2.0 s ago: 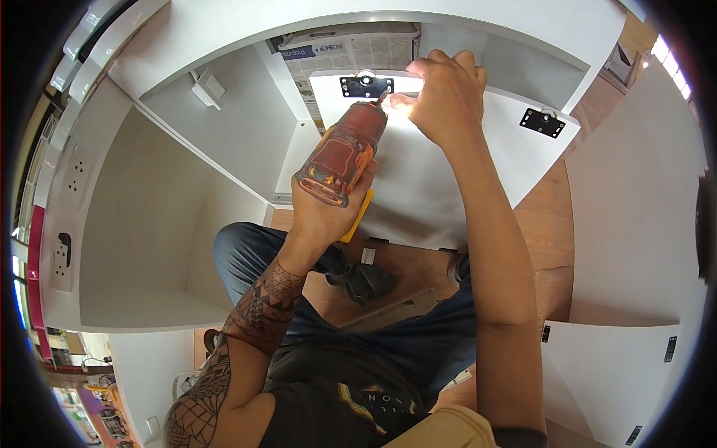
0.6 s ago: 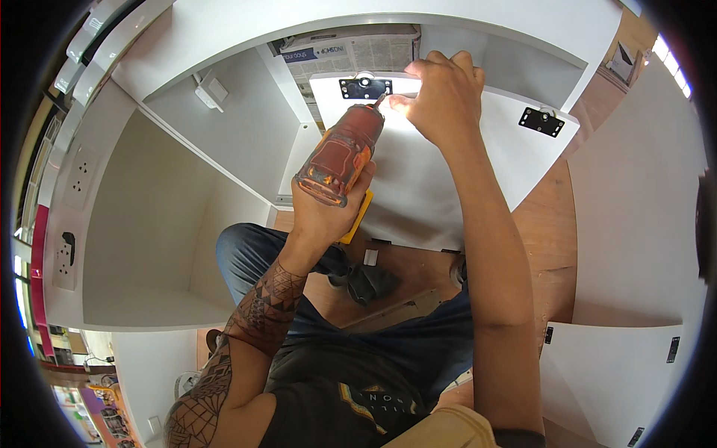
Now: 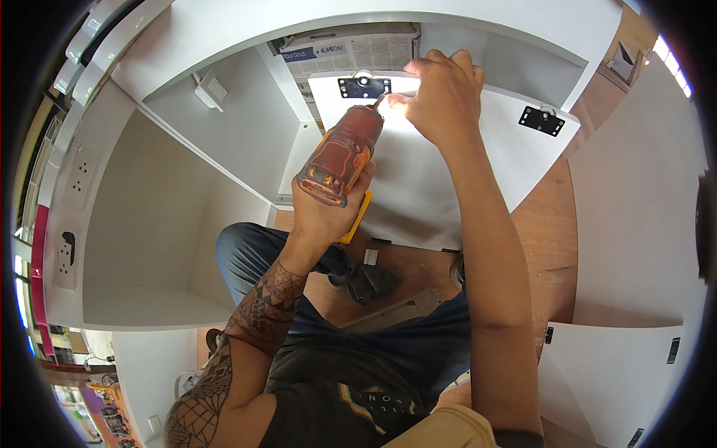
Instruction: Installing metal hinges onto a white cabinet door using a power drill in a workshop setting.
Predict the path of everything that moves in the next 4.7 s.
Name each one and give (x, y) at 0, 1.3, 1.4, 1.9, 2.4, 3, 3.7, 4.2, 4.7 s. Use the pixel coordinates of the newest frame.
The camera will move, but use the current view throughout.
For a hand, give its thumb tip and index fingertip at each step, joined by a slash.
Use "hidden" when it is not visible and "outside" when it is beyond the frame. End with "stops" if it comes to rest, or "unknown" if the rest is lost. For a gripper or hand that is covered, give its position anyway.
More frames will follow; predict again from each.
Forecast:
red and yellow cordless drill: (339, 156) (340, 154) (340, 153) (339, 154) (340, 154) (341, 154) (350, 151) stops
left hand: (372, 165)/(356, 152) (371, 165)/(353, 146) (372, 165)/(353, 147) (371, 164)/(354, 146) (371, 165)/(354, 146) (372, 164)/(354, 143) (376, 165)/(358, 138) (380, 166)/(362, 134) (386, 161)/(369, 141)

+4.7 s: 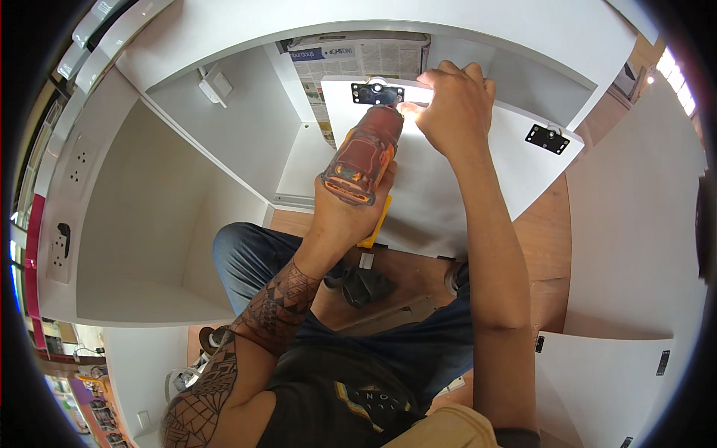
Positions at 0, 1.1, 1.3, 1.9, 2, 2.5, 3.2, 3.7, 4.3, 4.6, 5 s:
red and yellow cordless drill: (363, 156) (329, 236) (326, 233) (330, 223) (330, 221) (329, 219) (346, 177) stops
left hand: (394, 170)/(377, 149) (356, 243)/(355, 232) (353, 243)/(352, 235) (357, 234)/(353, 229) (358, 236)/(353, 227) (353, 233)/(349, 225) (377, 188)/(359, 173) (377, 186)/(360, 171) (379, 186)/(364, 172) (379, 185)/(362, 173) (373, 183)/(359, 170)
right hand: (406, 107)/(425, 84) (403, 166)/(392, 162) (397, 167)/(386, 162) (391, 154)/(384, 153) (392, 158)/(385, 154) (397, 169)/(387, 153) (378, 116)/(369, 113) (380, 117)/(370, 114) (381, 116)/(370, 112) (382, 116)/(369, 112) (384, 122)/(381, 126)

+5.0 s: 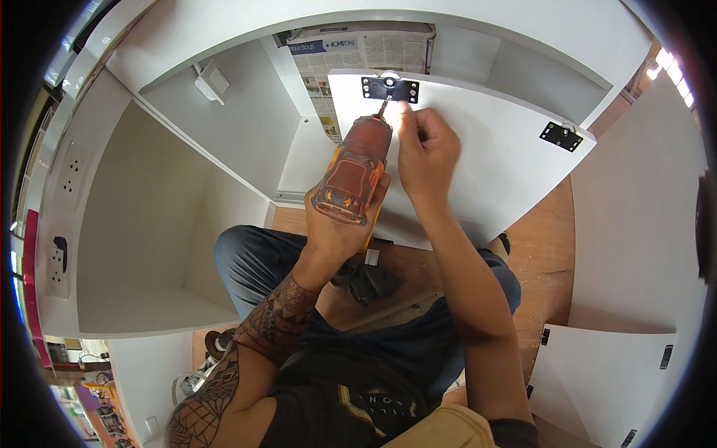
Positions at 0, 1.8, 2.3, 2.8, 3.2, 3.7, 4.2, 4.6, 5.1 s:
red and yellow cordless drill: (354, 170) (359, 167) (397, 234) (406, 268) (430, 262) (427, 272) (415, 271) (421, 269) (454, 271)
left hand: (385, 181)/(369, 168) (389, 173)/(378, 164) (405, 243)/(406, 221) (443, 285)/(461, 277) (426, 276)/(434, 259) (429, 274)/(435, 270) (395, 281)/(403, 273) (425, 223)/(430, 203) (407, 280)/(425, 252)
right hand: (394, 117)/(390, 121) (413, 97)/(438, 81) (464, 91)/(469, 79) (583, 148)/(591, 147) (592, 164)/(595, 169) (583, 160)/(564, 152) (583, 181)/(578, 177) (418, 266)/(431, 268) (465, 258)/(472, 260)

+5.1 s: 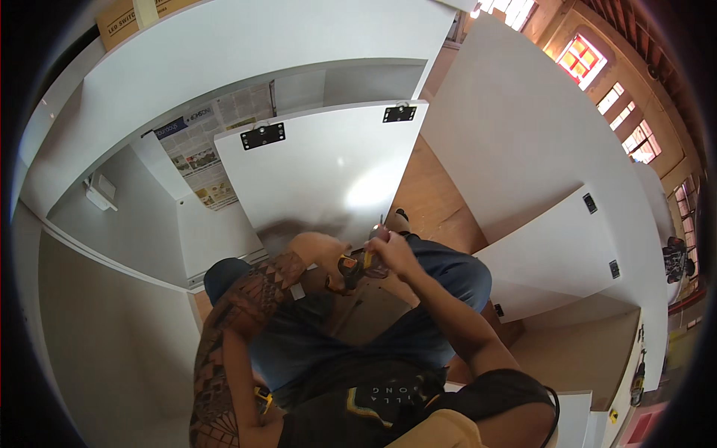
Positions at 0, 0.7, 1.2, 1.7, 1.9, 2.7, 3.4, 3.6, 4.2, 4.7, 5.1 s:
red and yellow cordless drill: (367, 258) (365, 192) (363, 175) (347, 150) (347, 148) (357, 146) (353, 146) (354, 148) (347, 151) (363, 162) (360, 161)
left hand: (336, 285)/(336, 257) (368, 234)/(360, 215) (373, 219)/(364, 187) (363, 178)/(354, 176) (362, 177)/(355, 179) (372, 171)/(360, 173) (370, 174)/(357, 174) (368, 174)/(356, 159) (365, 176)/(352, 172) (376, 182)/(369, 156) (372, 183)/(365, 163)
right hand: (370, 242)/(376, 241) (418, 165)/(441, 163) (392, 185)/(384, 168) (379, 123)/(367, 119) (375, 124)/(370, 118) (381, 124)/(369, 116) (378, 117)/(356, 113) (372, 115)/(353, 110) (369, 111)/(354, 109) (384, 146)/(378, 138) (388, 130)/(380, 126)

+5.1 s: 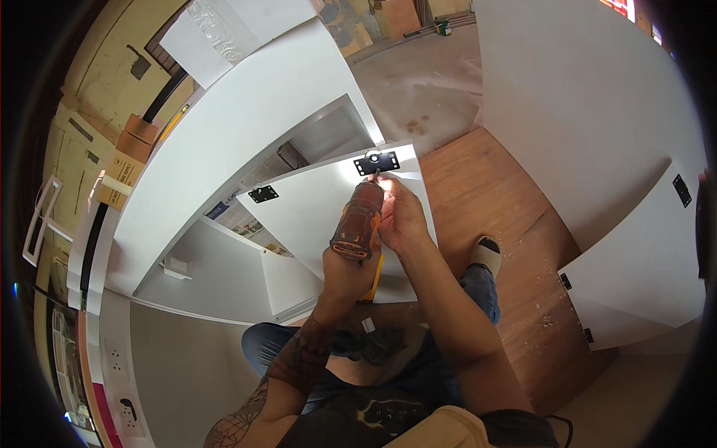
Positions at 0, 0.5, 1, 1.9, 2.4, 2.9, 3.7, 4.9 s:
red and yellow cordless drill: (358, 223) (369, 218) (368, 221) (363, 209) (369, 209) (382, 205) (370, 212) (328, 270)
left hand: (376, 243)/(366, 223) (384, 244)/(372, 227) (382, 247)/(368, 228) (378, 236)/(369, 213) (383, 236)/(378, 216) (391, 235)/(372, 213) (385, 238)/(372, 218) (351, 276)/(354, 271)
right hand: (383, 178)/(375, 174) (385, 176)/(369, 179) (388, 173)/(368, 173) (390, 170)/(378, 169) (393, 164)/(380, 166) (394, 163)/(379, 167) (389, 158)/(377, 159) (394, 202)/(386, 197)

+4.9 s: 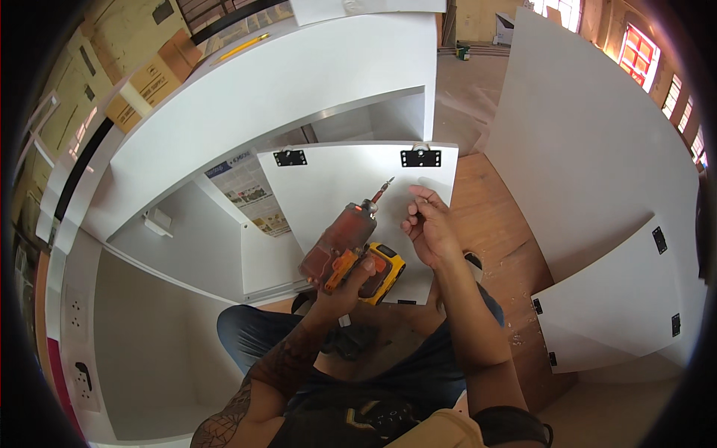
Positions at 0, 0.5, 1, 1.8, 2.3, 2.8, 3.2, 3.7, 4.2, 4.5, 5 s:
red and yellow cordless drill: (343, 250) (317, 268) (339, 257) (348, 222) (363, 210) (364, 209) (368, 207) (368, 206) (371, 206) (372, 205) (378, 203)
left hand: (368, 259)/(369, 255) (340, 269)/(343, 261) (360, 260)/(364, 277) (373, 236)/(365, 218) (387, 225)/(378, 208) (390, 223)/(379, 207) (393, 221)/(382, 207) (393, 220)/(383, 209) (396, 220)/(382, 208) (396, 219)/(383, 206) (401, 220)/(388, 208)
right hand: (419, 196)/(412, 190) (426, 168)/(426, 140) (419, 166)/(426, 141) (417, 162)/(427, 140) (416, 164)/(426, 141) (422, 166)/(431, 141) (425, 166)/(432, 142) (424, 168)/(432, 143) (421, 165)/(428, 139) (423, 167)/(429, 140) (424, 164)/(441, 132)

